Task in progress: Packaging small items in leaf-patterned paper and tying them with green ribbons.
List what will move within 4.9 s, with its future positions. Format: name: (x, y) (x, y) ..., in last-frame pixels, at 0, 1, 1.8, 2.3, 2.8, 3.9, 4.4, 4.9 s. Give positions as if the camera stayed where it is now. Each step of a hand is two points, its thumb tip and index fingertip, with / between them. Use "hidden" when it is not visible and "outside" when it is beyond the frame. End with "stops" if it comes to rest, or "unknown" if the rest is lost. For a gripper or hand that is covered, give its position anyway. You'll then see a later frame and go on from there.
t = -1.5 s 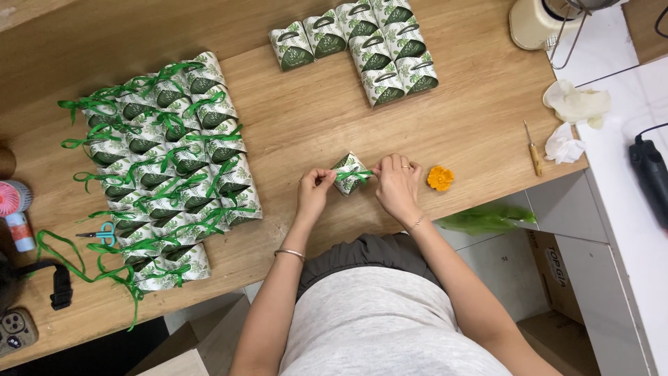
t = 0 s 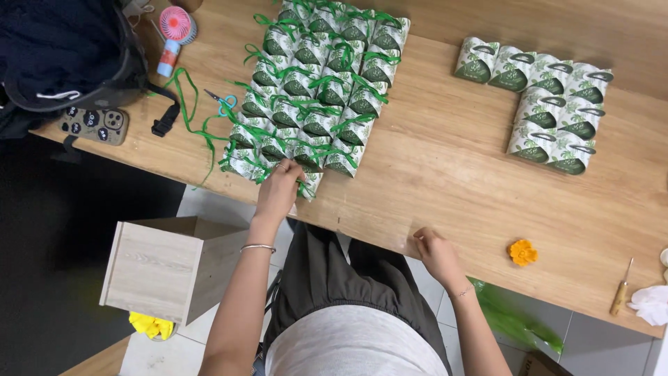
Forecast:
leaf-patterned gift box: (306, 184) (323, 188) stops
leaf-patterned gift box: (476, 60) (476, 60) (476, 60) (476, 60) (476, 60) (488, 70) (466, 173) (458, 191)
green ribbon strand: hidden hidden outside (433, 275) (523, 288) outside (492, 212) (449, 223)
left hand: (295, 187)/(301, 180) outside outside outside (299, 121)/(287, 104) (492, 68)/(500, 56) (472, 167)/(465, 163) (457, 189)/(460, 184)
right hand: (417, 239)/(419, 237) (316, 58)/(313, 49) (452, 102)/(454, 94) (524, 361)/(508, 361) (627, 335)/(634, 332) outside (501, 189)/(500, 190) (457, 201)/(454, 198)

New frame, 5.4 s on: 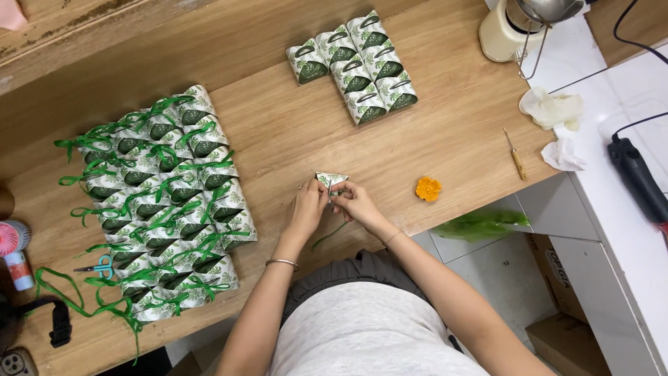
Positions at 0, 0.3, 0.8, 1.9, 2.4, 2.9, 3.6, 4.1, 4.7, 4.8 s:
leaf-patterned gift box: (331, 187) (329, 189) (325, 188) (326, 191) (325, 188) (326, 178) (335, 182) (320, 187) (313, 191) (312, 190)
green ribbon strand: (342, 219) (337, 193) (326, 186) (332, 177) (332, 185) (330, 185) (336, 191) (320, 193) (314, 192) (312, 192)
left hand: (326, 191)/(320, 190) (292, 175)/(289, 176) (294, 170)/(286, 169) (330, 183)/(316, 155) (326, 185)/(315, 170) (329, 198)/(319, 184) (328, 202)/(324, 195) (259, 190)/(255, 187) (255, 201)/(252, 198) (260, 199)/(252, 189)
right hand: (333, 198)/(331, 192) (346, 197)/(347, 189) (355, 188)/(345, 183) (339, 181)/(333, 179) (334, 192)/(335, 182) (335, 201)/(333, 193) (338, 203)/(337, 203) (387, 200)/(390, 203) (390, 188)/(395, 191) (388, 190)/(399, 182)

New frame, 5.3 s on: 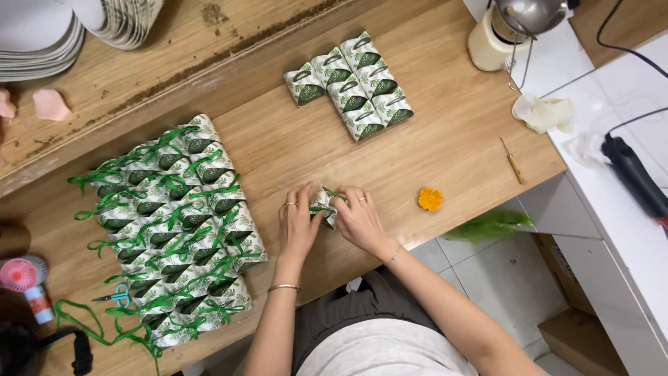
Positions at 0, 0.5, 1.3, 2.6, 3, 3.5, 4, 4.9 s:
leaf-patterned gift box: (326, 206) (333, 201) (350, 206) (345, 212) (343, 210) (349, 209) (353, 211) (359, 208)
green ribbon strand: (324, 207) (333, 204) (350, 208) (347, 203) (345, 201) (351, 202) (353, 204) (358, 205)
left hand: (323, 211)/(312, 183) (333, 210)/(324, 201) (330, 210)/(335, 215) (348, 204)/(344, 200) (350, 206)/(342, 196) (346, 206)/(346, 202) (353, 210)/(350, 198) (358, 206)/(352, 207)
right hand: (338, 214)/(329, 198) (341, 207)/(346, 202) (363, 198)/(365, 205) (352, 208)/(353, 198) (351, 208)/(354, 199) (357, 204)/(359, 195) (357, 209)/(353, 206) (364, 208)/(365, 203)

